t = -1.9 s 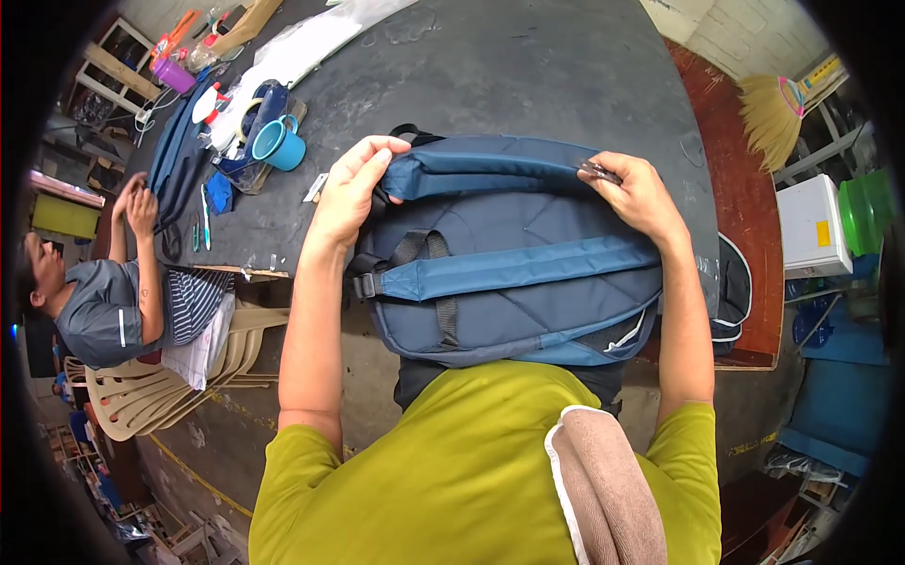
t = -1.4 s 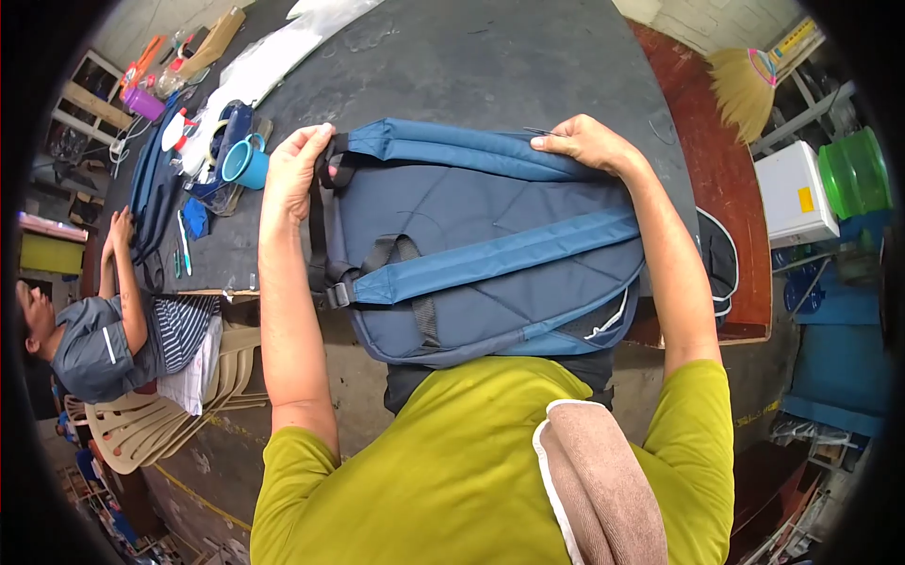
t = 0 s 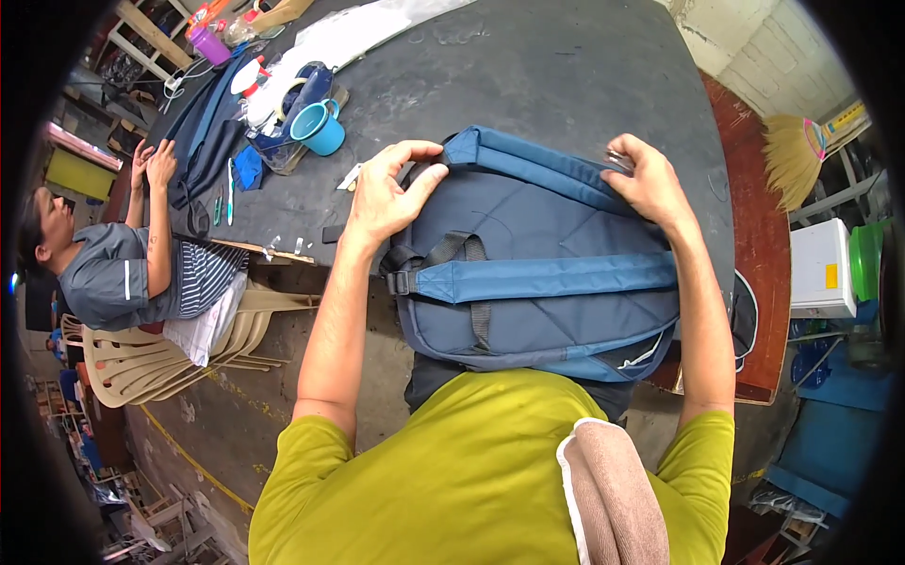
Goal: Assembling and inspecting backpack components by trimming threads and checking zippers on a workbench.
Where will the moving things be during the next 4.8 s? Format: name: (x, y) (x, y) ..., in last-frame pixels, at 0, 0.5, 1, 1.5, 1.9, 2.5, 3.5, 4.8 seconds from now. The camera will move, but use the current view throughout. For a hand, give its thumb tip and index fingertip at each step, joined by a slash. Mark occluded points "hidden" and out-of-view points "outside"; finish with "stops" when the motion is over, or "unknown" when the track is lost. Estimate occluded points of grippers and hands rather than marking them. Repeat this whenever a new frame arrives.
metal thread snips: (618, 160) (480, 132) (469, 153) (460, 163) (451, 162) (526, 229) (554, 221) hidden
left hand: (433, 167)/(435, 147) (430, 171)/(426, 151) (422, 162)/(424, 163) (416, 159)/(419, 164) (415, 157)/(417, 163) (393, 208)/(395, 195) (388, 189)/(394, 190) (474, 154)/(483, 140)
right hand: (604, 168)/(615, 154) (469, 135)/(473, 118) (456, 161)/(469, 145) (445, 173)/(461, 154) (442, 171)/(459, 155) (522, 236)/(516, 213) (540, 238)/(548, 192) (588, 204)/(588, 212)

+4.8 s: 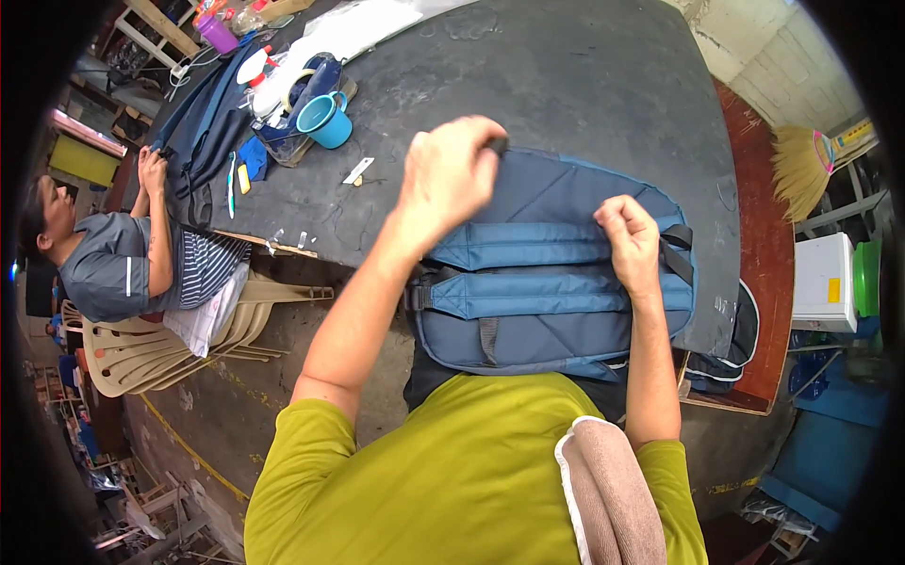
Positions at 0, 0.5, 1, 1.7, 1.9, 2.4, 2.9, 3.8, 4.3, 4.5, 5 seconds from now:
blue backpack: (549, 260) (546, 261) (541, 260) (541, 265) (538, 265) (539, 263) (536, 263) (541, 258) (540, 247) (534, 225) (553, 190)
metal thread snips: hidden (524, 173) (506, 176) (528, 149) (516, 155) (498, 142) (494, 141) (529, 239) (603, 357) (678, 269) (664, 219)
left hand: (484, 154)/(494, 140) (503, 243)/(520, 219) (503, 247)/(522, 222) (427, 109)/(438, 97) (437, 118)/(444, 111) (438, 118)/(453, 119) (439, 119)/(455, 121) (407, 254)/(394, 202) (404, 181)/(409, 199) (383, 178)/(407, 179) (486, 258)/(496, 260)
right hand: (597, 208)/(597, 216) (517, 174)/(526, 158) (496, 185)/(507, 172) (518, 152)/(522, 148) (509, 158)/(515, 151) (490, 153)/(496, 139) (482, 150)/(485, 141) (516, 245)/(510, 209) (593, 359)/(602, 373) (663, 274)/(649, 275) (603, 214)/(615, 237)

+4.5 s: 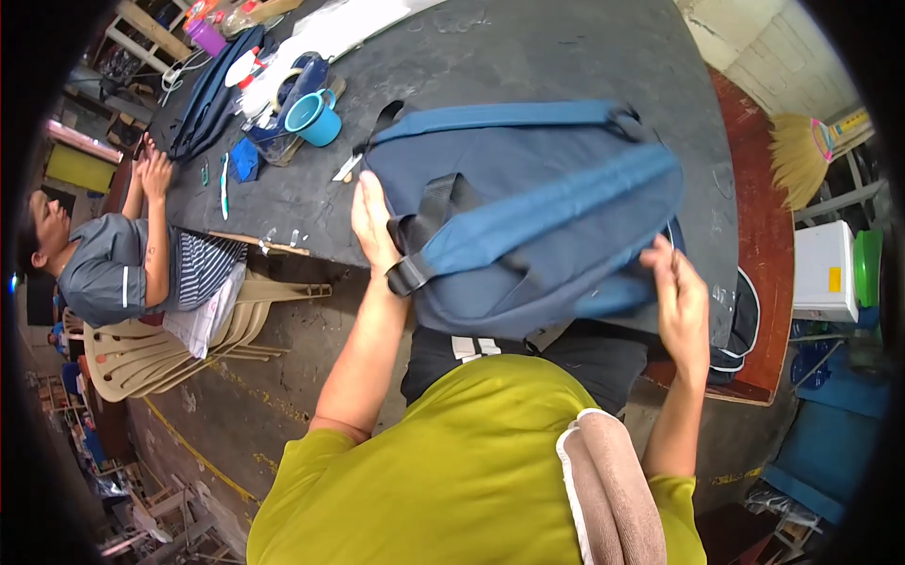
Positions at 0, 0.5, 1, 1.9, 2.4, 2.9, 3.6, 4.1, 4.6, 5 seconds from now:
blue backpack: (523, 215) (542, 179) (533, 137) (548, 142) stops
metal thread snips: (673, 257) (656, 206) (636, 157) (622, 238) (597, 162) (604, 256) (595, 247) (581, 242) (590, 259) (576, 251)
left hand: (371, 173)/(395, 173) (475, 250)/(486, 251) (562, 271)/(553, 214) (486, 105)/(479, 132) (495, 121)/(493, 106) (535, 215)/(558, 197) (514, 186)/(523, 179) (520, 195)/(519, 198) (507, 213)/(503, 207) (510, 214)/(515, 207)
right hand: (657, 262)/(643, 264) (594, 202)/(608, 225) (626, 150)/(624, 173) (605, 227)/(617, 227) (576, 172)/(597, 167) (578, 245)/(579, 257) (566, 233)/(564, 241) (553, 231)/(559, 248) (566, 245)/(581, 237) (562, 248)/(581, 234)

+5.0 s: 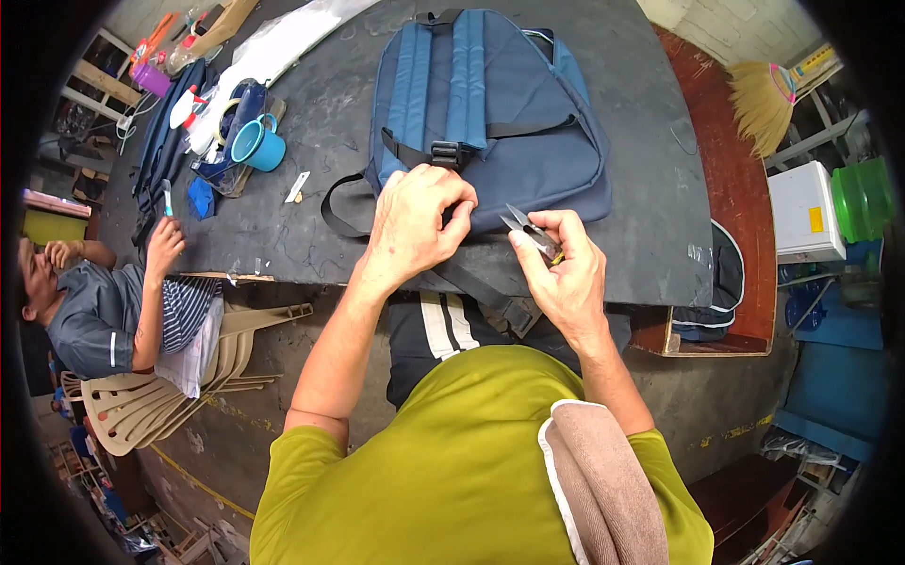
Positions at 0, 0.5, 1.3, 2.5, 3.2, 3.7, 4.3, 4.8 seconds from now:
blue backpack: (489, 124) (490, 126) (488, 119) (476, 134) (479, 121) outside outside outside
metal thread snips: (534, 234) (532, 228) (521, 193) (624, 213) (643, 212) (655, 212) (595, 207) (595, 207)
left hand: (461, 207)/(465, 199) (195, 301)/(228, 329) (459, 114)/(456, 131) (251, 190)/(249, 175) (523, 206)/(559, 166) outside (537, 146)/(511, 102) (577, 268)/(589, 231)
right hand: (519, 234)/(537, 216) (518, 229)/(534, 208) (503, 200)/(516, 180) (612, 208)/(620, 199) (629, 209)/(633, 199) (642, 208)/(635, 204) (632, 202)/(644, 187) (692, 283)/(689, 286)

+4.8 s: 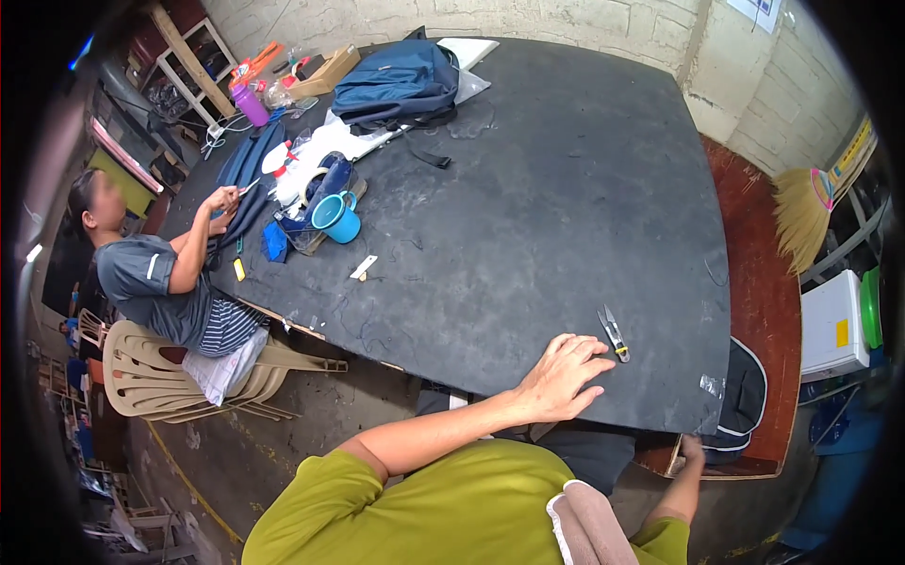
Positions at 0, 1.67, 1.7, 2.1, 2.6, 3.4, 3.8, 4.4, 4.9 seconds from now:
metal thread snips: (614, 335) (614, 335) (614, 335) (614, 335) (617, 329) (613, 322) (611, 319) (619, 352) (618, 370)
black inside-out backpack with white seam binding: (742, 395) (833, 290) (834, 276) (598, 181) (546, 187) (542, 193) (525, 233) (529, 254) (538, 259)
left hand: (592, 389)/(609, 358) (592, 372)/(599, 310) (593, 368)/(596, 301) (541, 294)/(524, 271) (552, 264)/(571, 233) (564, 283)/(579, 261) (538, 332)/(543, 319) (580, 324)/(585, 315) (586, 332)/(588, 328)

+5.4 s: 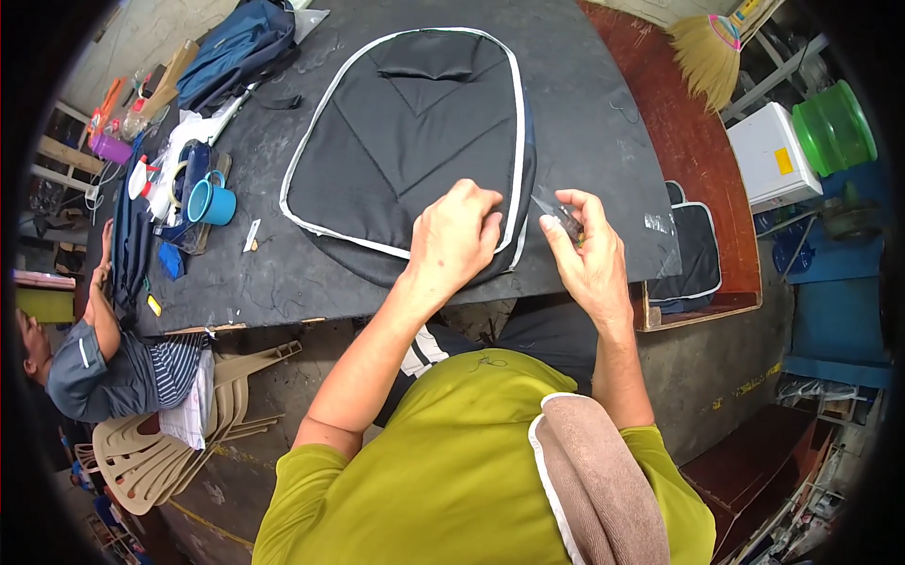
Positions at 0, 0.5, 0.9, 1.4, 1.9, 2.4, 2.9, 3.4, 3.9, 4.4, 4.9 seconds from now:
metal thread snips: (560, 216) (539, 229) (532, 220) (537, 218) (531, 220) (540, 244) (544, 218) (543, 221) (544, 232) (538, 229) (559, 220)
left hand: (495, 213)/(492, 207) (490, 213)/(488, 212) (487, 209)/(485, 209) (491, 243)/(492, 230) (486, 233)/(484, 231) (479, 283)/(473, 283) (500, 210)/(503, 198) (491, 207)/(490, 205) (495, 211)/(489, 211) (497, 212)/(494, 211) (404, 196)/(405, 209)
right hand: (546, 219)/(563, 199) (530, 233)/(547, 212) (524, 226)/(538, 218) (514, 218)/(509, 228) (521, 217)/(520, 214) (530, 245)/(547, 225) (518, 214)/(517, 213) (529, 223)/(543, 211) (526, 234)/(548, 214) (521, 231)/(539, 216) (537, 219)/(556, 211)

